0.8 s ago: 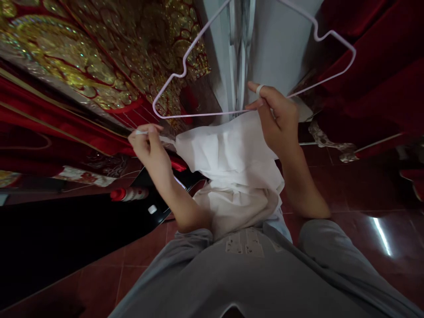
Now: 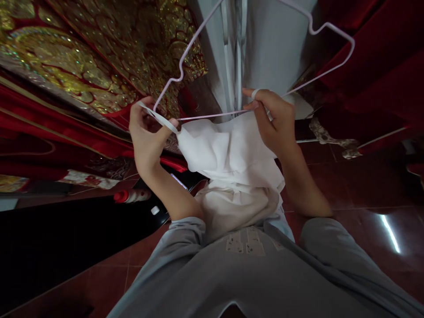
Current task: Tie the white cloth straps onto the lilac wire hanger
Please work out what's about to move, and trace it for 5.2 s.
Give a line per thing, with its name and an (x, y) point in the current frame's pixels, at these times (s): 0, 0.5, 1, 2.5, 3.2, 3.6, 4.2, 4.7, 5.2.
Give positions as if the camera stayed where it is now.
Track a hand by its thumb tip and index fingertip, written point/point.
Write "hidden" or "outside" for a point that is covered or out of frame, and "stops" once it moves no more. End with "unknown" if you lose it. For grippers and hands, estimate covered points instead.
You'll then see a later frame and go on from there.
lilac wire hanger: (241, 111) (242, 112) (243, 110) (240, 107) (235, 107) (232, 107) (238, 105) (243, 107) (245, 107)
white cloth garment with straps: (235, 170) (237, 170) (237, 170) (238, 162) (237, 169) (236, 170) (239, 163) (242, 162) (245, 163)
left hand: (179, 122)/(155, 99) (188, 89)/(182, 87) (166, 74)/(170, 83) (170, 102)/(183, 110) (176, 114)/(185, 128) (130, 87)/(129, 65) (172, 104)/(185, 112) (176, 105)/(193, 115) (180, 106)/(193, 115)
right hand: (254, 105)/(241, 93) (249, 108)/(240, 106) (250, 107)/(239, 106) (310, 67)/(308, 33) (241, 115)/(230, 107) (242, 115)/(231, 106) (302, 85)/(299, 69) (309, 70)/(305, 48) unknown

